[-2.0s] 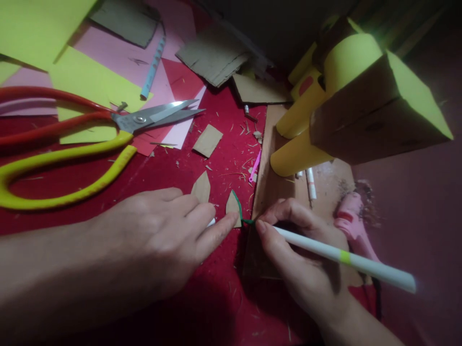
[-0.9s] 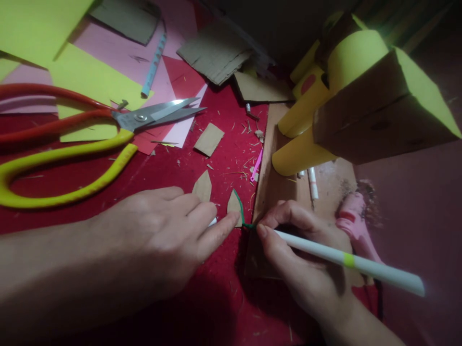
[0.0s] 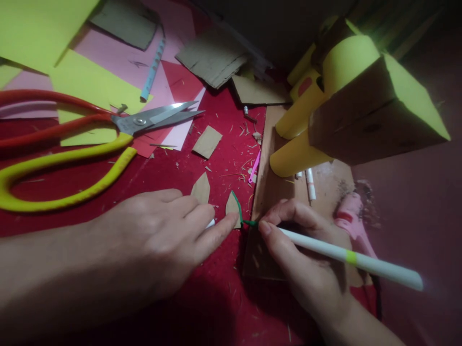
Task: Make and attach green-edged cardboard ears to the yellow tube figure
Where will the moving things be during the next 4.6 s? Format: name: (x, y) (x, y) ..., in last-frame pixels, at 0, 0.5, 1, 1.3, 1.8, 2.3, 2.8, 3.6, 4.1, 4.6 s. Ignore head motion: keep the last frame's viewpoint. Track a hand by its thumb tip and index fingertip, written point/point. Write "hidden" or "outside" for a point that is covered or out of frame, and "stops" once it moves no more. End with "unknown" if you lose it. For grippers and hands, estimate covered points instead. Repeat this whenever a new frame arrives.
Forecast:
white marker with green tip: (336, 253) (336, 250) (319, 243) (314, 240) (314, 243) (320, 245) (319, 245) (328, 252) (325, 249) (331, 254)
left hand: (190, 220)/(234, 215) (185, 220)/(235, 211) (206, 227)/(235, 208) (198, 227)/(234, 207) (192, 230)/(235, 207) (209, 232)/(235, 209) (212, 230)/(232, 212) (205, 228)/(231, 212) (189, 223)/(232, 211) (188, 219)/(232, 209)
right hand: (261, 220)/(266, 238) (260, 216)/(264, 234) (250, 210)/(251, 219) (249, 207)/(251, 216) (255, 209)/(255, 222) (256, 210)/(255, 223) (253, 213)/(253, 226) (257, 220)/(258, 237) (255, 216)/(255, 230) (256, 221)/(259, 238)

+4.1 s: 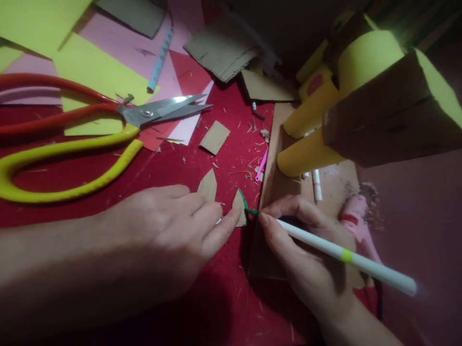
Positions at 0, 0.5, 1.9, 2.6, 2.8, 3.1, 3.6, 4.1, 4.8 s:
white marker with green tip: (335, 251) (341, 256) (353, 254) (347, 254) (343, 252) (338, 249) (333, 243) (323, 238) (326, 242)
right hand: (262, 214)/(262, 229) (262, 220)/(266, 238) (270, 219)/(278, 239) (270, 217)/(275, 238) (269, 216)/(271, 236) (266, 212)/(267, 228) (260, 204)/(263, 213) (252, 206)/(255, 215) (257, 207)/(261, 219)

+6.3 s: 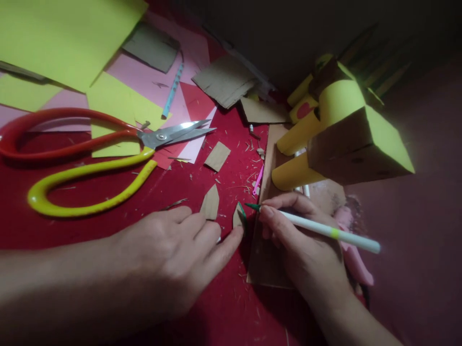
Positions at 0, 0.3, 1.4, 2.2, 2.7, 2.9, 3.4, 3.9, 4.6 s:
white marker with green tip: (318, 228) (310, 239) (308, 241) (308, 240) (309, 240) (309, 241) (312, 240) (308, 243) (309, 243)
left hand: (208, 246)/(242, 226) (220, 252)/(238, 227) (221, 255)/(236, 230) (220, 254)/(238, 230) (220, 256)/(238, 227) (221, 256)/(237, 228) (222, 254)/(238, 227) (223, 257)/(237, 230) (219, 259)/(237, 231)
right hand: (254, 205)/(261, 212) (252, 208)/(257, 215) (251, 212)/(254, 222) (251, 210)/(257, 215) (255, 211)/(257, 213) (254, 210)/(257, 216) (254, 212)/(259, 214) (249, 215)/(250, 229) (247, 218)/(249, 231)

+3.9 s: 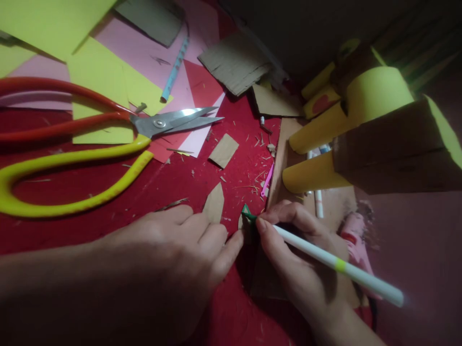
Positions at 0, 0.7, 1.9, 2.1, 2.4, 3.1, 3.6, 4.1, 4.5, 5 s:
left hand: (224, 263)/(240, 232) (220, 264)/(241, 234) (222, 262)/(241, 233) (222, 261)/(241, 232) (222, 262)/(242, 232) (222, 260)/(241, 232) (222, 262)/(242, 233) (223, 261)/(242, 233) (217, 256)/(240, 233) (221, 258)/(239, 235)
right hand: (256, 219)/(258, 236) (254, 222)/(257, 238) (256, 220)/(256, 234) (254, 223)/(257, 239) (258, 217)/(257, 231) (258, 220)/(262, 231) (263, 215)/(262, 227) (254, 227)/(256, 241) (255, 221)/(256, 237) (253, 229)/(255, 242)

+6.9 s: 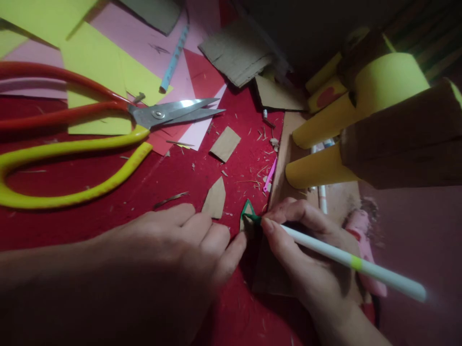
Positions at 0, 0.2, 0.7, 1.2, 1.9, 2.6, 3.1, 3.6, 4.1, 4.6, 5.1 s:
left hand: (224, 262)/(243, 235) (223, 260)/(242, 235) (222, 258)/(245, 233) (216, 266)/(241, 242) (207, 260)/(239, 241) (206, 260)/(237, 242) (205, 258)/(237, 243) (199, 257)/(240, 238) stops
right hand: (259, 220)/(262, 237) (259, 218)/(261, 233) (255, 225)/(261, 241) (255, 225)/(259, 242) (254, 226)/(260, 243) (256, 230)/(262, 247) (254, 227)/(259, 244) (256, 228)/(262, 246) (257, 228)/(265, 246) stops

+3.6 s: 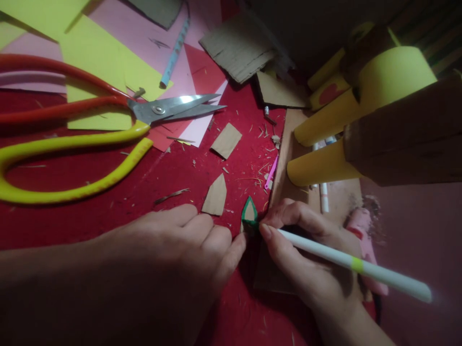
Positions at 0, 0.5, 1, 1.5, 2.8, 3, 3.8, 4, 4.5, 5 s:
white marker with green tip: (341, 259) (343, 260) (341, 261) (343, 260) (350, 258) (349, 259) (355, 263) (349, 262) (338, 264) (335, 264)
left hand: (200, 254)/(241, 236) (200, 255)/(241, 235) (199, 257)/(240, 236) (201, 256)/(240, 235) (207, 256)/(238, 238) (207, 257)/(241, 237) (219, 271)/(243, 236) (219, 270)/(237, 239) (223, 271)/(233, 238) (223, 271)/(230, 239)
right hand: (257, 225)/(263, 243) (258, 225)/(266, 243) (258, 227)/(268, 247) (258, 226)/(267, 244) (264, 223)/(271, 243) (262, 226)/(268, 245) (265, 222)/(271, 241) (262, 226)/(269, 245) (257, 228)/(264, 246) (256, 228)/(263, 245)

